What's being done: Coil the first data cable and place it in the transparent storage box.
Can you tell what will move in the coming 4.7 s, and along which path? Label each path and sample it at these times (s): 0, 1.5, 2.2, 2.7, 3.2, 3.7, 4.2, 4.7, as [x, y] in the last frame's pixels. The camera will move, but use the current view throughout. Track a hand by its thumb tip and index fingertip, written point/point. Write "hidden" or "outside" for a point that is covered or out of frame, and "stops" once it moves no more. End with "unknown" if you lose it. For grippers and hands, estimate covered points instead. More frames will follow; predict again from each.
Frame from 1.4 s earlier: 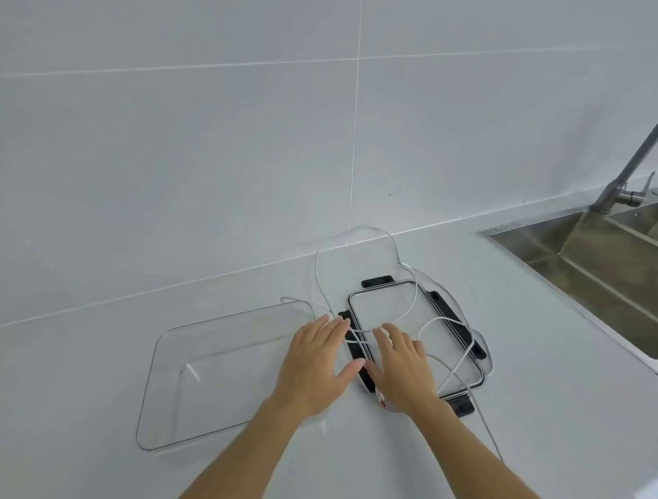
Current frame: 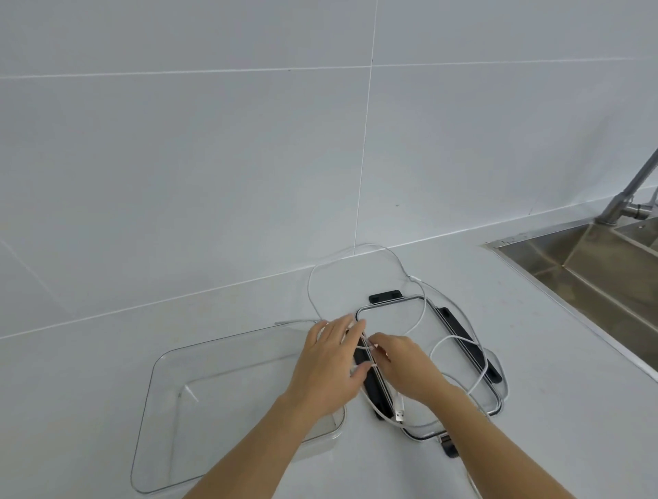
white USB data cable: [396, 334] [352, 194] [287, 253] [325, 313] [330, 289] [333, 307] [293, 211] [219, 276]
left hand: [371, 354]/[366, 313] [260, 161]/[273, 173] [212, 183]/[217, 184] [237, 230]/[216, 287] [52, 144]/[53, 216] outside [26, 132]/[82, 119] [182, 187]/[231, 190]
right hand: [376, 346]/[377, 355] [302, 246]/[303, 236] [301, 251]/[305, 251] [297, 193]/[312, 186] [333, 197]/[343, 178] [350, 231]/[363, 210] [337, 227]/[333, 230] [234, 257]/[242, 266]

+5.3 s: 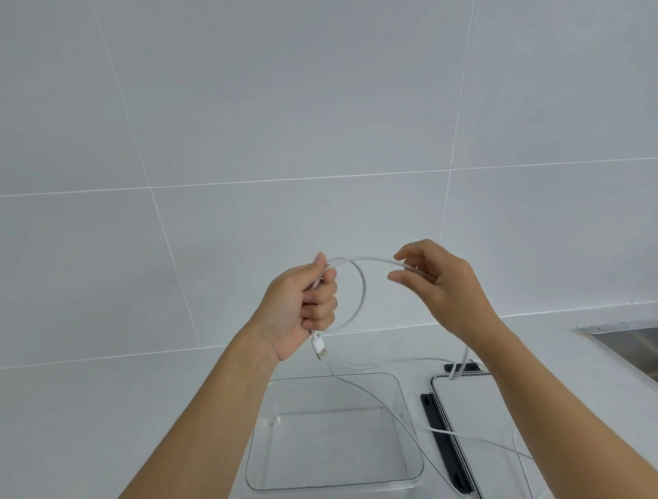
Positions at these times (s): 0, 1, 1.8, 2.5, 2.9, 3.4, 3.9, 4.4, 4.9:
white USB data cable: [363, 283] [384, 299] [313, 243] [320, 320] [350, 289] [330, 260] [335, 277] [273, 269] [255, 293]
left hand: [327, 254]/[327, 281] [356, 277]/[344, 308] [234, 237]/[233, 248] [325, 262]/[331, 293] [347, 275]/[346, 311] [287, 241]/[274, 267] [296, 270]/[292, 303] [210, 258]/[205, 269] [216, 254]/[222, 267]
right hand: [388, 275]/[396, 265] [413, 257]/[410, 254] [418, 284]/[423, 286] [344, 296]/[352, 305] [353, 282]/[380, 277] [416, 231]/[434, 230] [423, 235]/[432, 246] [407, 268]/[413, 269] [359, 320]/[361, 323]

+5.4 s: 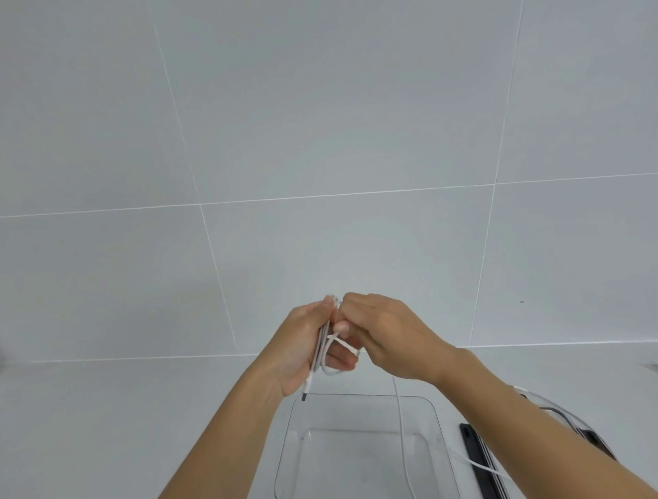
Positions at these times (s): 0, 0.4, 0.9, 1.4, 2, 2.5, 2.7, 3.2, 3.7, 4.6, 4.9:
white USB data cable: [327, 348] [362, 340] [371, 349] [366, 367] [359, 338] [294, 281] [285, 280] [300, 316] [326, 323] [333, 316] [328, 316]
left hand: [334, 295]/[349, 329] [339, 302]/[344, 330] [325, 303]/[313, 328] [326, 297]/[325, 333] [307, 292]/[294, 321] [226, 255]/[221, 279] [214, 260]/[214, 277] [265, 268]/[275, 291] [321, 292]/[320, 327] [294, 279]/[296, 314] [296, 280]/[299, 314]
right hand: [340, 315]/[350, 332] [341, 310]/[366, 319] [348, 328]/[347, 324] [358, 279]/[365, 313] [359, 308]/[356, 313] [411, 305]/[417, 303] [429, 296]/[433, 299] [356, 348]/[356, 353] [345, 303]/[343, 305] [391, 273]/[396, 286] [380, 285]/[383, 289]

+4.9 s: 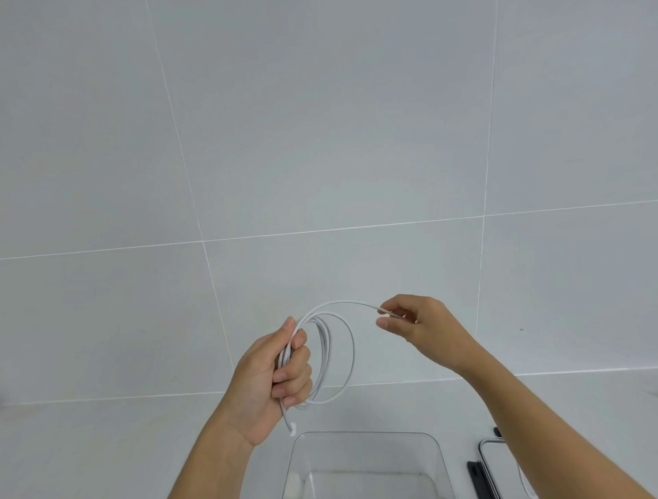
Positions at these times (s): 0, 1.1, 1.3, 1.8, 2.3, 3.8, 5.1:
white USB data cable: [325, 352] [321, 347] [299, 336] [273, 350] [310, 385] [328, 342] [336, 398]
left hand: [293, 318]/[296, 352] [260, 311]/[254, 347] [236, 311]/[231, 326] [219, 304]/[228, 330] [304, 326]/[314, 364] [256, 316]/[246, 354] [329, 344]/[319, 391]
right hand: [375, 319]/[378, 323] [371, 341]/[364, 332] [399, 326]/[393, 314] [370, 376]/[359, 381] [322, 369]/[314, 376] [411, 325]/[420, 332] [329, 363]/[328, 346]

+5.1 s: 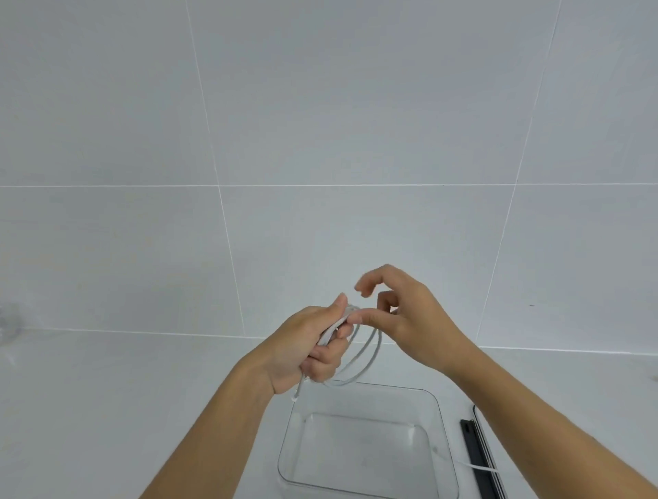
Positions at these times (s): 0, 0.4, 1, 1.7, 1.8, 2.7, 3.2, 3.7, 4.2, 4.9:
white USB data cable: [353, 345] [355, 365] [371, 323] [360, 331] [357, 332] [357, 325] [340, 321] [354, 325] [357, 339] [359, 336]
left hand: [350, 292]/[337, 336] [351, 273]/[359, 315] [320, 271]/[327, 302] [329, 273]/[332, 300] [328, 271]/[332, 298] [334, 277]/[335, 307] [319, 268]/[317, 296] [332, 279]/[353, 300] [332, 328]/[353, 322] [335, 356]/[341, 334]
right hand: [348, 311]/[349, 295] [359, 288]/[362, 316] [380, 295]/[372, 316] [362, 313]/[375, 319] [356, 315]/[377, 300] [367, 323]/[370, 329] [378, 324]/[383, 345] [384, 289]/[381, 318] [380, 302]/[381, 330] [382, 307]/[384, 329]

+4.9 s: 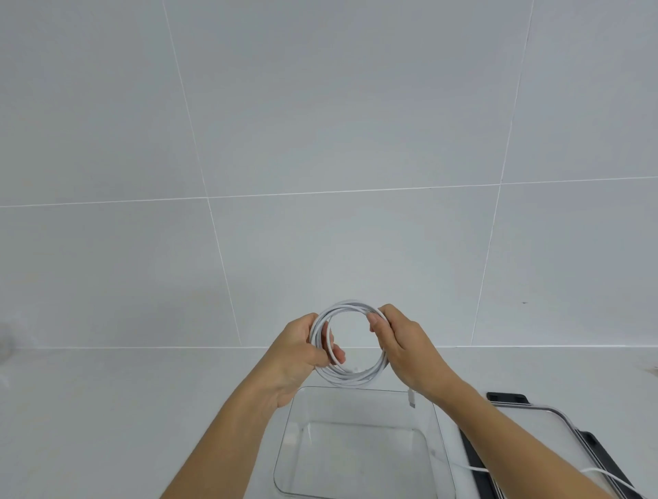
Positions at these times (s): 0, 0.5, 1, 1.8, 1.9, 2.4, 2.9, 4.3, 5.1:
white USB data cable: [349, 343] [346, 341] [343, 355] [346, 355] [343, 358] [343, 375] [350, 405] [389, 464] [394, 467]
left hand: [326, 364]/[331, 341] [333, 324]/[329, 308] [296, 324]/[321, 328] [311, 341]/[328, 352] [317, 349]/[326, 363] [324, 371]/[332, 378] [327, 400]/[330, 394] [364, 464]/[359, 448] [375, 453]/[370, 443]
right hand: [370, 312]/[373, 334] [367, 310]/[370, 335] [353, 341]/[369, 350] [380, 370]/[366, 368] [378, 367]/[361, 365] [367, 374]/[361, 364] [373, 402]/[367, 397] [415, 455]/[408, 439] [414, 445]/[408, 425]

